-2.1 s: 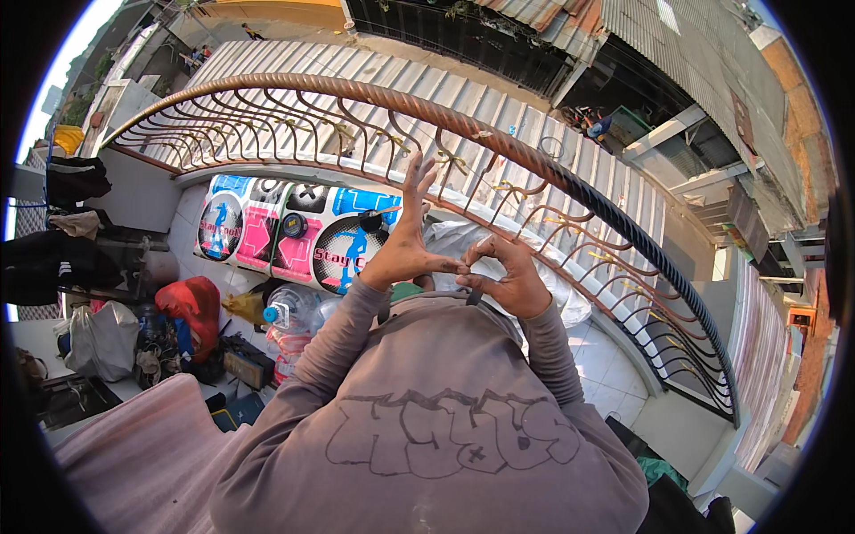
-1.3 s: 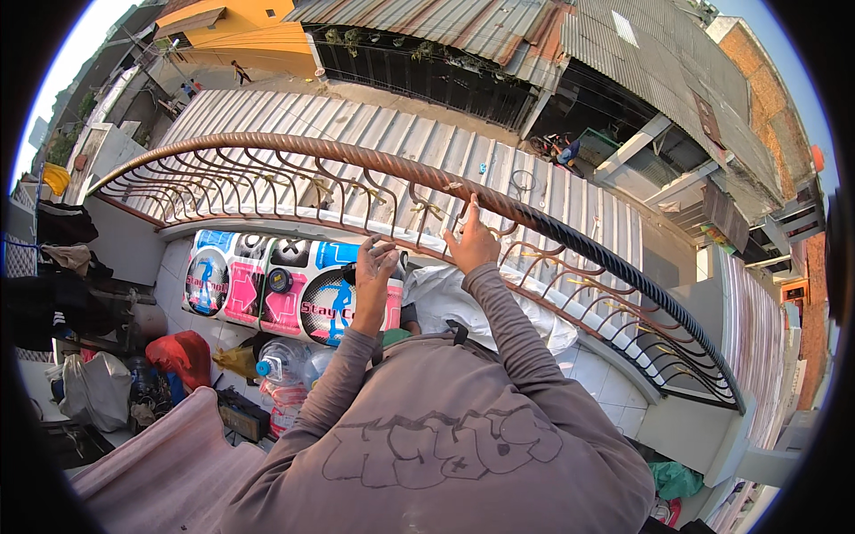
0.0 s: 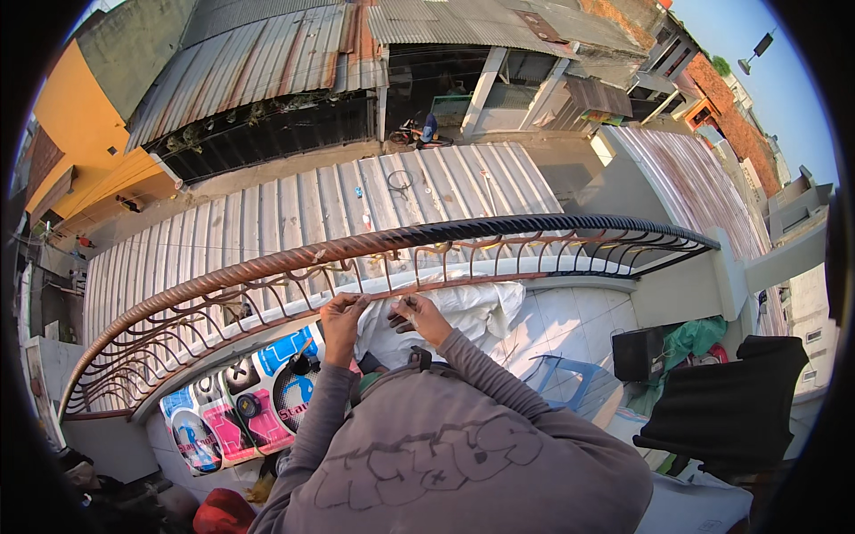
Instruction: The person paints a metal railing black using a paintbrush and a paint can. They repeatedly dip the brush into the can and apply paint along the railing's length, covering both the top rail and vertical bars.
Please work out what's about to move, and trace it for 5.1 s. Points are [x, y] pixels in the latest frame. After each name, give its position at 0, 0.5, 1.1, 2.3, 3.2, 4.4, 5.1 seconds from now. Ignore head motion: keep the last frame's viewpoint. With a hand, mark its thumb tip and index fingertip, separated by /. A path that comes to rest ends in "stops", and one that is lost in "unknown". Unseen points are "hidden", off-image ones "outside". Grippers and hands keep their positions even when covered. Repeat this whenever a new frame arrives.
left hand: [365, 297]/[365, 300] [389, 299]/[398, 299] [421, 314]/[423, 302] [469, 319]/[461, 292] [476, 335]/[464, 306] [437, 311]/[441, 305] [466, 322]/[458, 300]
right hand: [395, 300]/[390, 311] [429, 284]/[416, 317] [434, 309]/[417, 329] [478, 290]/[444, 290] [475, 290]/[450, 287] [434, 334]/[424, 293] [468, 285]/[443, 266]

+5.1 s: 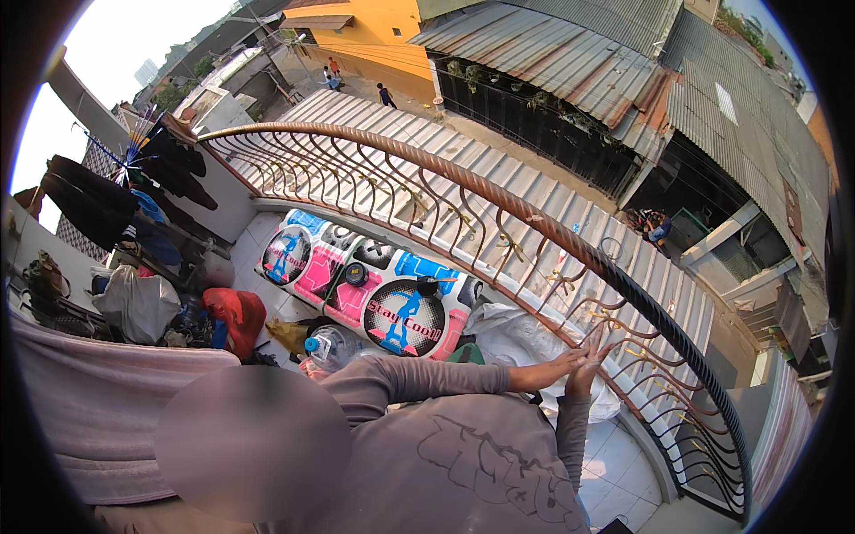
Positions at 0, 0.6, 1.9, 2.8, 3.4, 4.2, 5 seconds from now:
black paint can: [426, 286] [426, 286] [430, 285] [593, 357] [639, 294] [627, 231] [608, 201]
wooden paintbrush with orange tip: [442, 280] [442, 280] [451, 279] [612, 358] [656, 301] [637, 278] [624, 251]
left hand: [583, 366]/[589, 350] [503, 331]/[514, 329] [446, 310]/[426, 293] [555, 378]/[576, 338] [581, 345]/[626, 306] [585, 295]/[617, 250] [580, 273]/[603, 226]
right hand: [606, 345]/[602, 318] [535, 336]/[514, 329] [470, 284]/[466, 288] [587, 361]/[595, 357] [631, 328]/[643, 324] [639, 327]/[641, 335] [630, 287]/[629, 293]

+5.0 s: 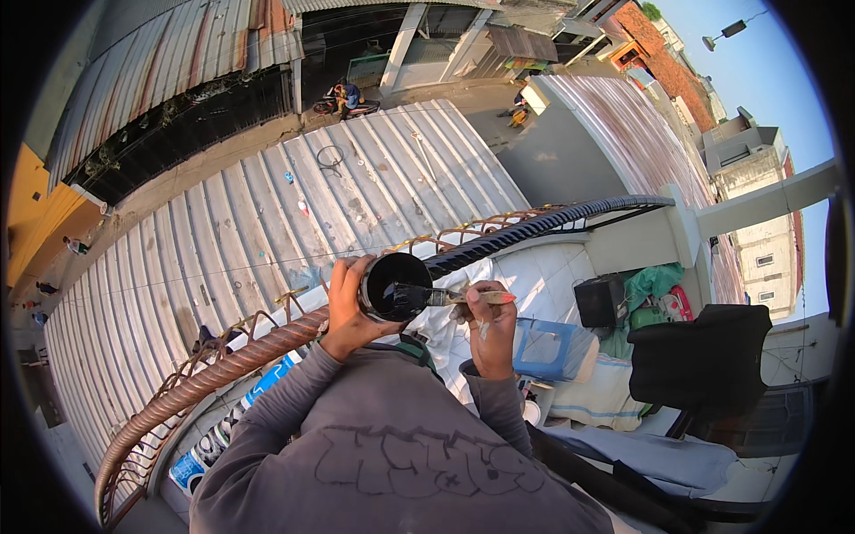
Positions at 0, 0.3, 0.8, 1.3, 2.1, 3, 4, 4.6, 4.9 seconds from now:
black paint can: [395, 288] [370, 292] [369, 290] [369, 293] [370, 296] [374, 292] stops
wooden paintbrush with orange tip: [452, 296] [432, 289] [431, 287] [419, 290] [417, 293] [423, 285] [426, 280] stops
left hand: [405, 314]/[376, 258] [386, 312]/[350, 263] [385, 309]/[349, 261] [385, 311]/[351, 266] [383, 318]/[353, 271] [389, 315]/[355, 266] stops
right hand: [471, 292]/[471, 291] [451, 282]/[454, 280] [449, 278]/[449, 277] [434, 284]/[436, 284] [433, 288]/[437, 288] [453, 280]/[449, 279] [447, 273]/[447, 275] [447, 277]/[446, 281] [452, 275]/[452, 275]

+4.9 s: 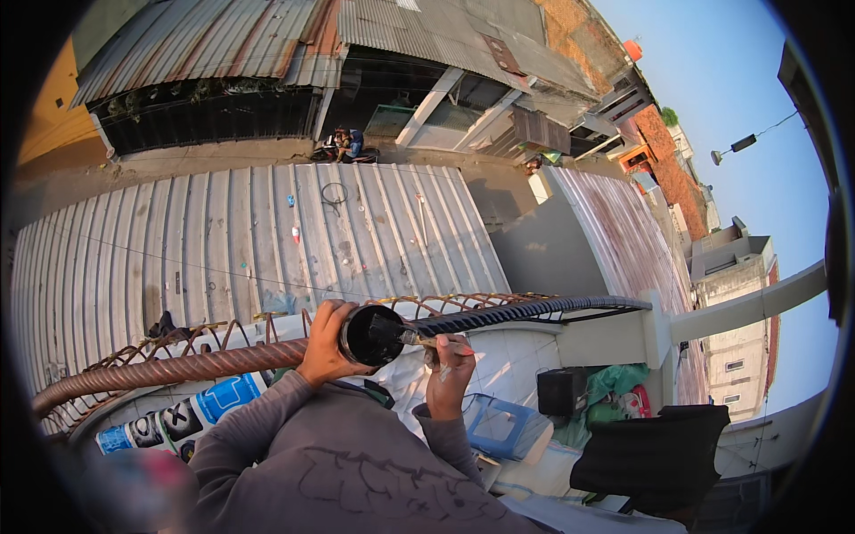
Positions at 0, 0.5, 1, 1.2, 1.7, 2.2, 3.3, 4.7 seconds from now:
black paint can: [371, 335] [368, 334] [374, 334] [369, 337] [387, 352] [415, 357] [412, 340] [385, 358]
wooden paintbrush with orange tip: [422, 340] [419, 339] [425, 338] [424, 331] [413, 351] [453, 359] [449, 338] [417, 354]
left hand: [377, 363]/[357, 306] [375, 362]/[354, 304] [379, 360]/[359, 303] [376, 362]/[358, 306] [384, 383]/[384, 320] [313, 390]/[315, 350] [269, 359]/[247, 337] [237, 394]/[231, 380]
right hand: [442, 338]/[441, 338] [442, 340]/[441, 340] [443, 338]/[443, 338] [416, 332]/[423, 324] [377, 395]/[405, 315] [393, 391]/[423, 336] [397, 374]/[431, 317] [371, 394]/[394, 331]

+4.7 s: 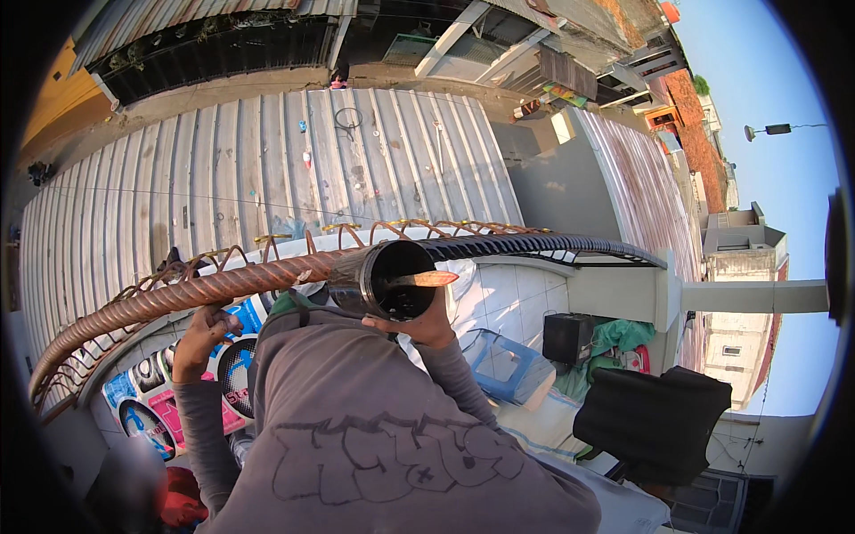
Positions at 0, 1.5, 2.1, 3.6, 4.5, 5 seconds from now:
black paint can: [385, 282] [381, 271] [389, 260] [421, 284] [465, 301] [462, 291]
wooden paintbrush with orange tip: [421, 279] [429, 267] [433, 256] [453, 278] [499, 288] [504, 284]
left hand: [227, 323]/[222, 308] [205, 217]/[192, 154] [232, 242]/[260, 211] [179, 213]/[188, 198] [272, 322]/[255, 347] [280, 287]/[285, 282]
right hand: [366, 322]/[397, 251] [364, 313]/[390, 242] [371, 305]/[391, 234] [408, 330]/[424, 254] [458, 342]/[468, 274] [450, 331]/[473, 264]

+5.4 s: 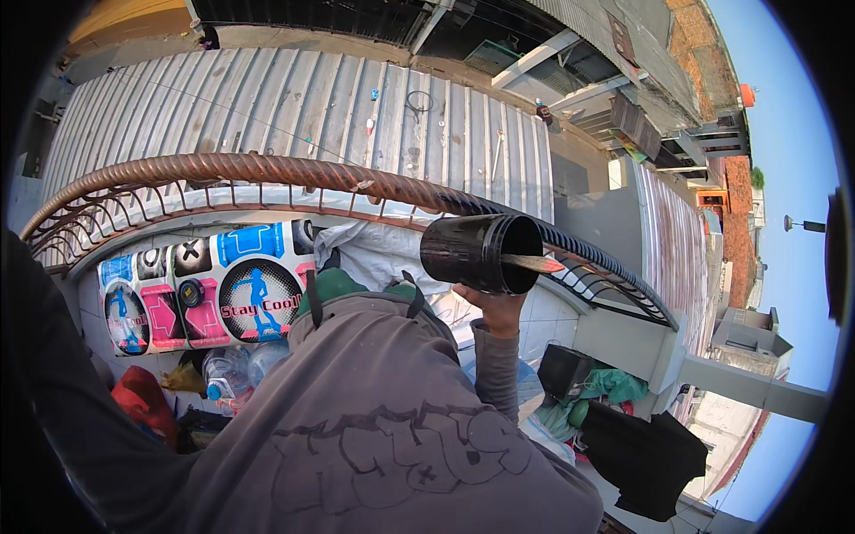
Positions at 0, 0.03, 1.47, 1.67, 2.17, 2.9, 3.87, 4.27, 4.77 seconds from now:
black paint can: [482, 254] [482, 254] [466, 280] [463, 286] [451, 259] [431, 239] [378, 222] [382, 212] [383, 204]
wooden paintbrush with orange tip: [530, 263] [532, 264] [495, 286] [488, 291] [478, 260] [458, 247] [432, 234] [428, 230] [439, 198]
right hand: [449, 289]/[496, 237] [448, 290]/[493, 238] [442, 320]/[477, 254] [442, 322]/[478, 256] [432, 304]/[458, 237] [401, 282]/[448, 224] [413, 251]/[425, 218] [435, 254]/[432, 241] [435, 211]/[458, 203]

